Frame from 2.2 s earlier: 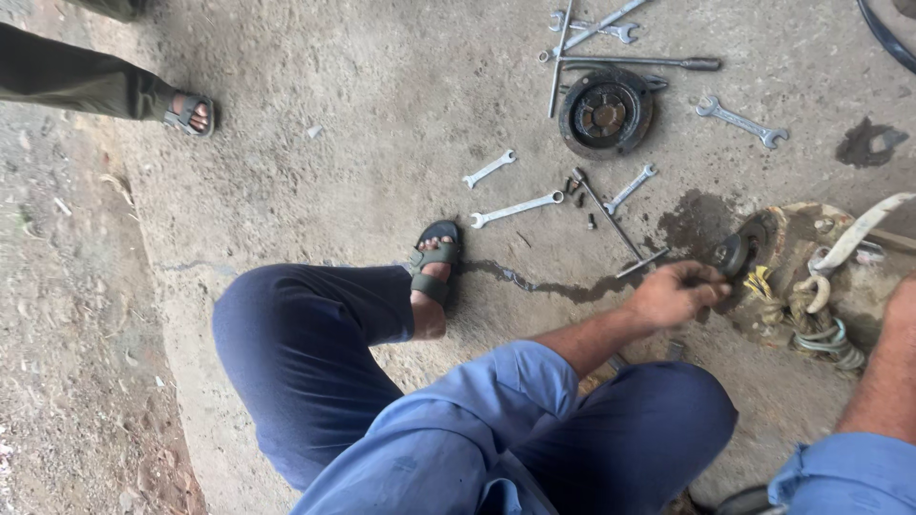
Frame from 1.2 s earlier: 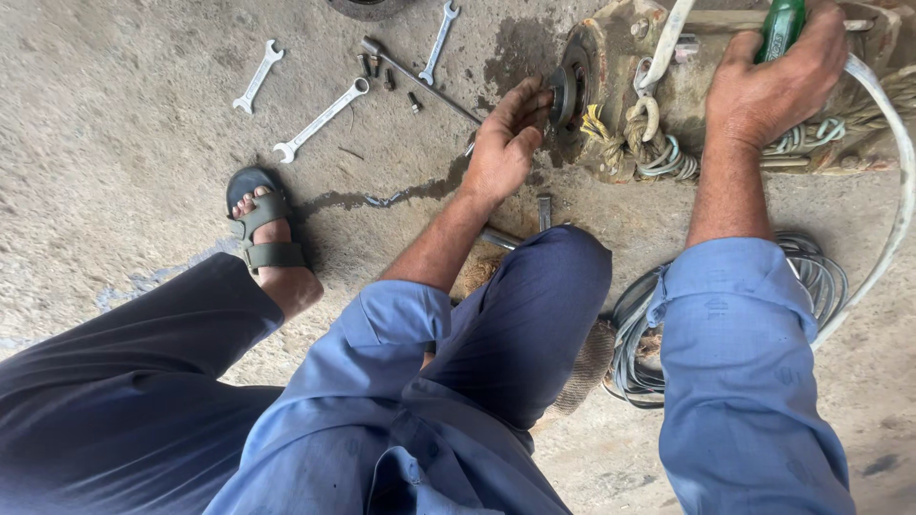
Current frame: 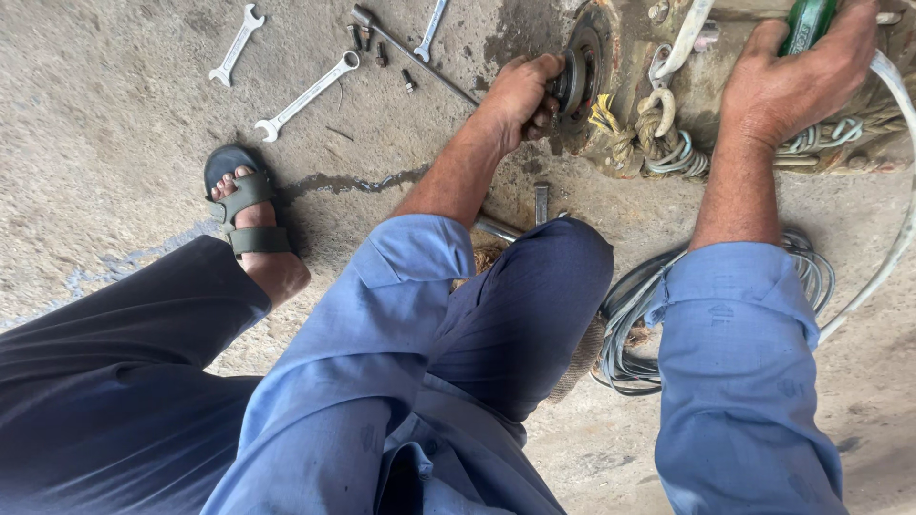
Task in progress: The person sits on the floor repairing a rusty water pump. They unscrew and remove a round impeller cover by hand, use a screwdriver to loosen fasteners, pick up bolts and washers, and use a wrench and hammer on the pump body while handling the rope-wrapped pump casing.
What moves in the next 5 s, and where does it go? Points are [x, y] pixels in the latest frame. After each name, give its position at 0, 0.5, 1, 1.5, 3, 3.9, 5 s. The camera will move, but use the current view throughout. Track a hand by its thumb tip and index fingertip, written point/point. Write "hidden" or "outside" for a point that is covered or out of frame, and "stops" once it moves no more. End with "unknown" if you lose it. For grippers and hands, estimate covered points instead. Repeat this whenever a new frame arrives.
green-handled screwdriver: [809, 24] [812, 22] [813, 27] [813, 29] [813, 35] [817, 33] [829, 28]
left hand: [554, 61]/[548, 66] [552, 87]/[553, 66] [565, 73]/[559, 73] [568, 71]/[559, 77] [564, 66]/[550, 19] [465, 81]/[442, 44] [591, 57]/[558, 56]
right hand: [788, 35]/outside [796, 33]/outside [792, 30]/outside [792, 12]/outside outside/[838, 1] [801, 19]/[842, 3] [805, 24]/outside

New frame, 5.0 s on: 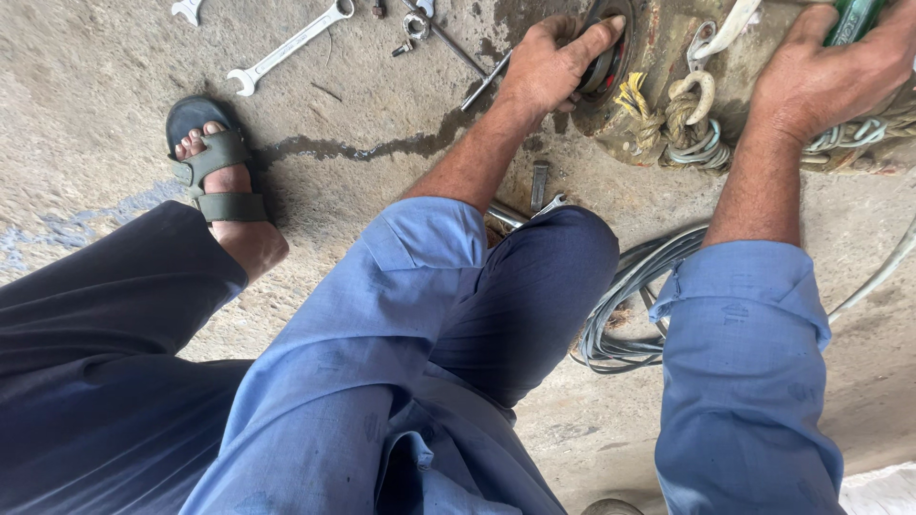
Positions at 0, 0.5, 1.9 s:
green-handled screwdriver: [854, 19] [855, 18] [872, 5]
small dark round metal disc: [601, 54] [568, 56] [479, 64]
left hand: [611, 28]/[569, 23] [579, 21]/[545, 21] [436, 24]/[495, 42]
right hand: [830, 12]/outside [831, 12]/outside [847, 22]/[872, 11]

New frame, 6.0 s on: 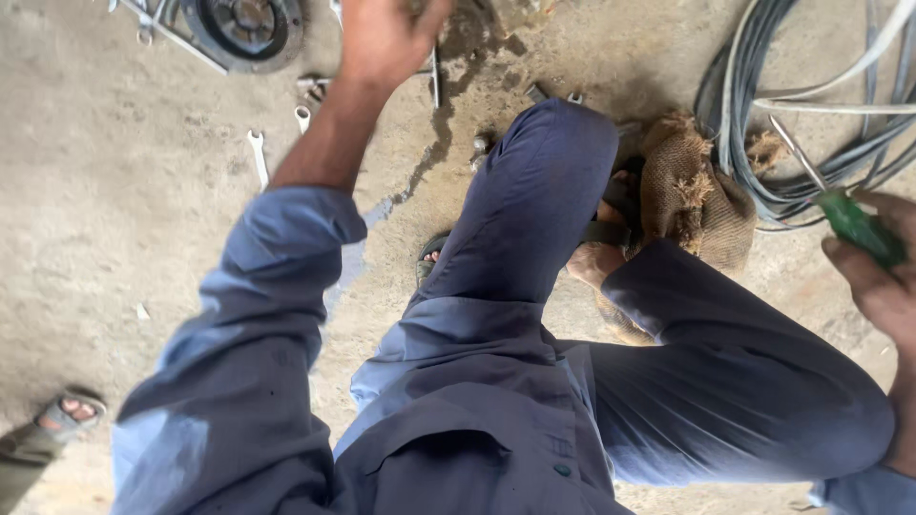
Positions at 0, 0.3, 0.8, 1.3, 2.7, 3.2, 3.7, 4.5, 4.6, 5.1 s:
green-handled screwdriver: [844, 215] [768, 89] [764, 123] [764, 132] [754, 119] [659, 158] [544, 200] [534, 219] [532, 222] [525, 237]
small dark round metal disc: hidden [352, 127] [352, 129] [352, 129] [312, 124] hidden hidden hidden hidden [256, 25]
long silver combination wrench: [303, 120] [303, 120] [303, 120] [303, 120] [303, 120] [303, 120] [303, 120] [303, 120] [303, 120] [331, 128]
steel-handled ball-peen hammer: [482, 147] [482, 147] [482, 147] [482, 147] [482, 147] [482, 147] [482, 147] [564, 161] [559, 170] [554, 188]
left hand: outside [365, 143]/[327, 124] [483, 115]/[466, 73] [489, 117]/[458, 74] [285, 127]/[307, 111] [258, 38]/[238, 53] [366, 36]/[352, 34] [261, 177]/[260, 179] [280, 162]/[270, 163] [351, 140]/[343, 133]
right hand: [837, 236]/[854, 200] [772, 118]/[775, 69] [773, 153]/[776, 111] [777, 160]/[780, 128] [766, 144]/[765, 112] [672, 176]/[664, 153] [555, 220]/[548, 195] [557, 159]/[550, 141] [545, 180]/[540, 154] [490, 157]/[483, 147]

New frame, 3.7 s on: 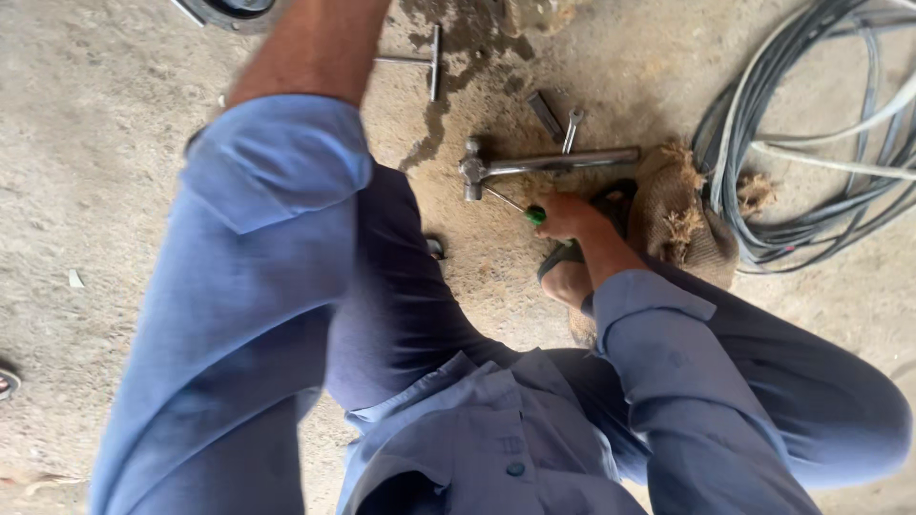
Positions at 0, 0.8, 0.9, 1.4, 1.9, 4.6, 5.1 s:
green-handled screwdriver: [531, 213] [520, 231] [518, 235] [509, 249] stops
long silver combination wrench: [274, 122] [274, 122] [274, 122] [312, 105] [557, 47] [551, 83] [516, 141]
steel-handled ball-peen hammer: [541, 163] [563, 176] [556, 185] [546, 205] [565, 216] stops
left hand: [366, 13]/[351, 8] [231, 148]/[229, 150] [255, 134]/[243, 134] [336, 122]/[328, 114] [547, 68]/[524, 67] outside outside
right hand: [539, 235]/[536, 209] [550, 173]/[545, 154] [534, 193]/[533, 165] [482, 162]/[476, 150] [501, 100]/[494, 104] [552, 127]/[554, 142] [522, 215]/[523, 204]

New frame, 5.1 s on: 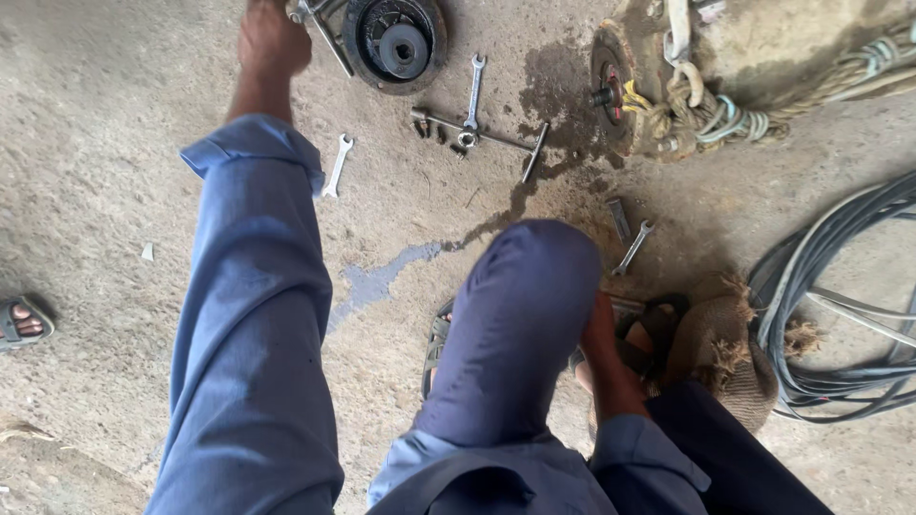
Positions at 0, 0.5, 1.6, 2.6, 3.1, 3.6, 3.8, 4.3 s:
long silver combination wrench: [592, 236] [558, 260] [615, 280] [893, 113] [900, 105] [901, 105] stops
silver open-ended wrench: hidden hidden outside [557, 192] [591, 178] [616, 152] [619, 157] [628, 172]
large T-handle socket wrench: [323, 23] [320, 32] [349, 59] [349, 59] [349, 59] [349, 59] [349, 59] hidden
left hand: [300, 22]/outside [298, 18]/outside [272, 21]/[257, 19] [574, 217]/[558, 196] [595, 199]/[587, 188] [624, 178]/[604, 161] [627, 185]/[610, 161] [638, 193]/[618, 178]
right hand: [568, 298]/[571, 287] [572, 314]/[575, 309] [616, 284]/[616, 280] [904, 156]/[898, 137] [888, 157]/[895, 146] [889, 158]/[898, 149] [884, 160]/[896, 152] [880, 162]/[894, 153]

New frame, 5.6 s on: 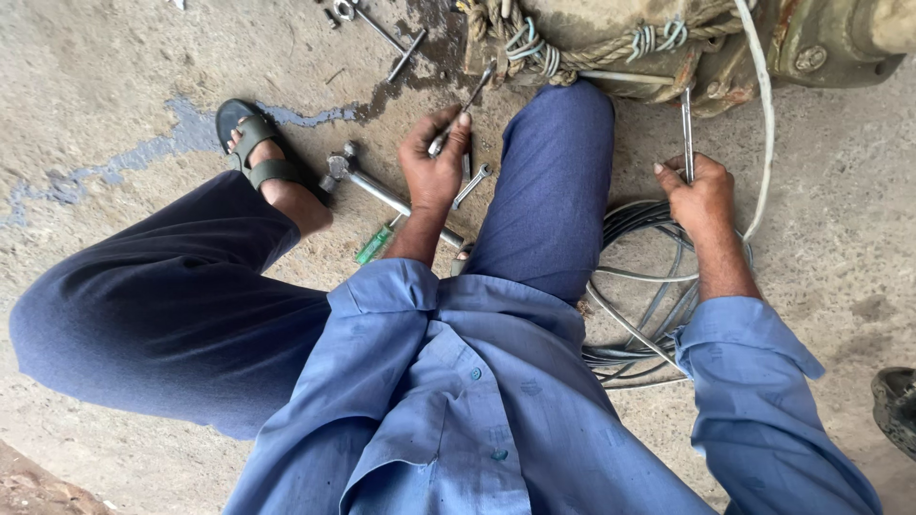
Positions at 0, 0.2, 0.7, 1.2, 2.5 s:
long silver combination wrench: [687, 136] [687, 134] [687, 136] [677, 136] [668, 124]
silver open-ended wrench: [462, 109] [466, 114] [476, 119] [478, 101] [482, 86]
left hand: [463, 116]/[462, 110] [468, 130]/[462, 111] [488, 146]/[473, 106] [484, 133]/[466, 103] [492, 109]/[484, 74]
right hand: [658, 170]/[667, 173] [658, 170]/[667, 173] [657, 171]/[668, 173] [664, 163]/[674, 176] [653, 117]/[654, 127]

